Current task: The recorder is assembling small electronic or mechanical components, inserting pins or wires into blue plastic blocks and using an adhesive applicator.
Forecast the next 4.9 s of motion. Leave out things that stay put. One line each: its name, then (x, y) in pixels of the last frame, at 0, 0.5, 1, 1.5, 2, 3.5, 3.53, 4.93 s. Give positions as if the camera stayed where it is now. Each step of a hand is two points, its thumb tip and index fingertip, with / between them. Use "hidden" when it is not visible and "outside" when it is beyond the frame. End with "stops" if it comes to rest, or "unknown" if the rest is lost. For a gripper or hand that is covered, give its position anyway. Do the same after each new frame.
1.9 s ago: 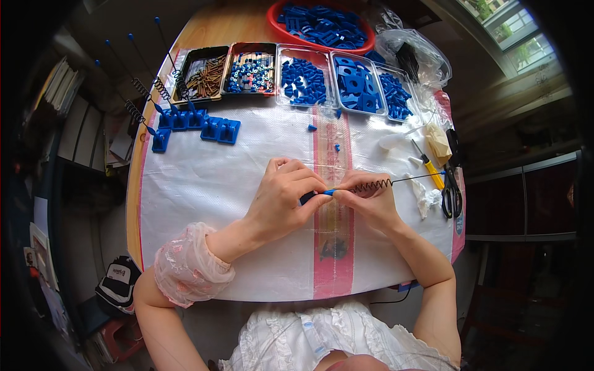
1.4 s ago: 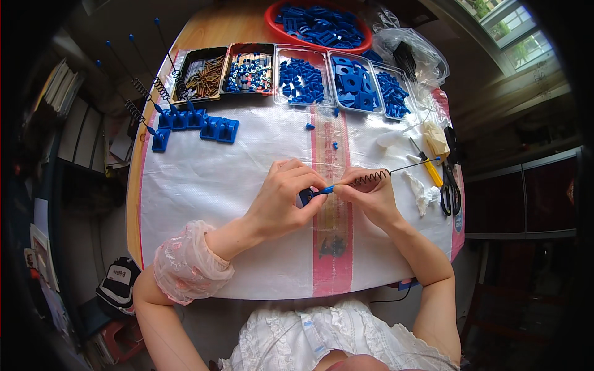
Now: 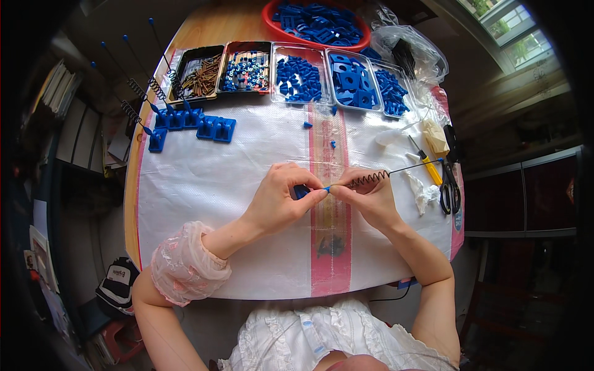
black coiled antenna with blue base: (364, 180) (363, 179) (364, 184) (364, 185) (363, 193) (359, 176) (360, 177) (354, 172)

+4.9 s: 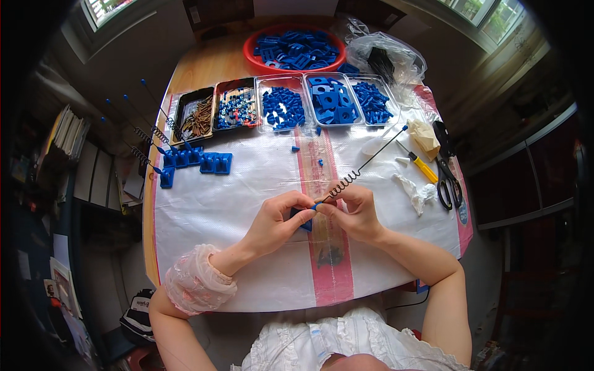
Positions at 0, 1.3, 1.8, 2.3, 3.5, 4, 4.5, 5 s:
black coiled antenna with blue base: (343, 185) (345, 183) (350, 190) (351, 194) (350, 198) stops

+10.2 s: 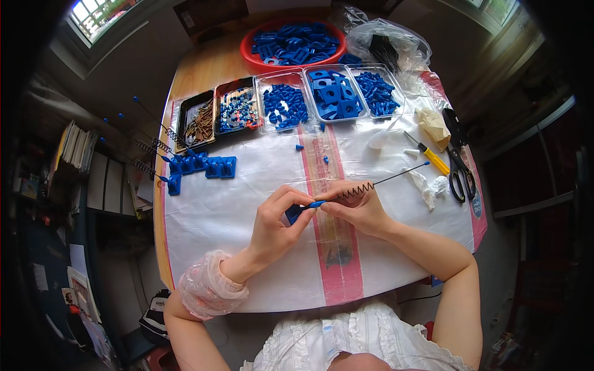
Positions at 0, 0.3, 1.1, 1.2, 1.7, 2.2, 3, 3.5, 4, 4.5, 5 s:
black coiled antenna with blue base: (352, 193) (350, 190) (352, 186) (353, 185) (354, 182) (355, 178) (350, 179) (333, 170) (295, 151) (303, 148) (299, 147)
left hand: (312, 211)/(311, 204) (310, 208)/(310, 202) (314, 212)/(303, 183) (312, 210)/(302, 184) (307, 208)/(304, 188) (312, 212)/(320, 207) (314, 212)/(323, 213) (305, 207)/(316, 210) (289, 192)/(300, 195) stops
right hand: (323, 208)/(316, 201) (323, 204)/(316, 191) (327, 197)/(325, 194) (327, 196)/(325, 193) (330, 195)/(326, 193) (331, 198)/(328, 195) (328, 204)/(325, 199) (328, 204)/(322, 194) (445, 130)/(448, 125) (431, 193)/(432, 188) (440, 188)/(443, 187)

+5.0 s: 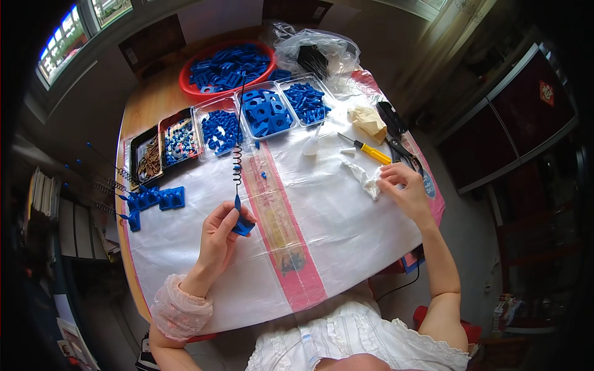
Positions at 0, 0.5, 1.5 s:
black-handled scissors: (401, 152) (399, 154) (422, 164)
right hand: (385, 179)/(388, 177) (408, 174)/(413, 162) (433, 181)/(442, 177)

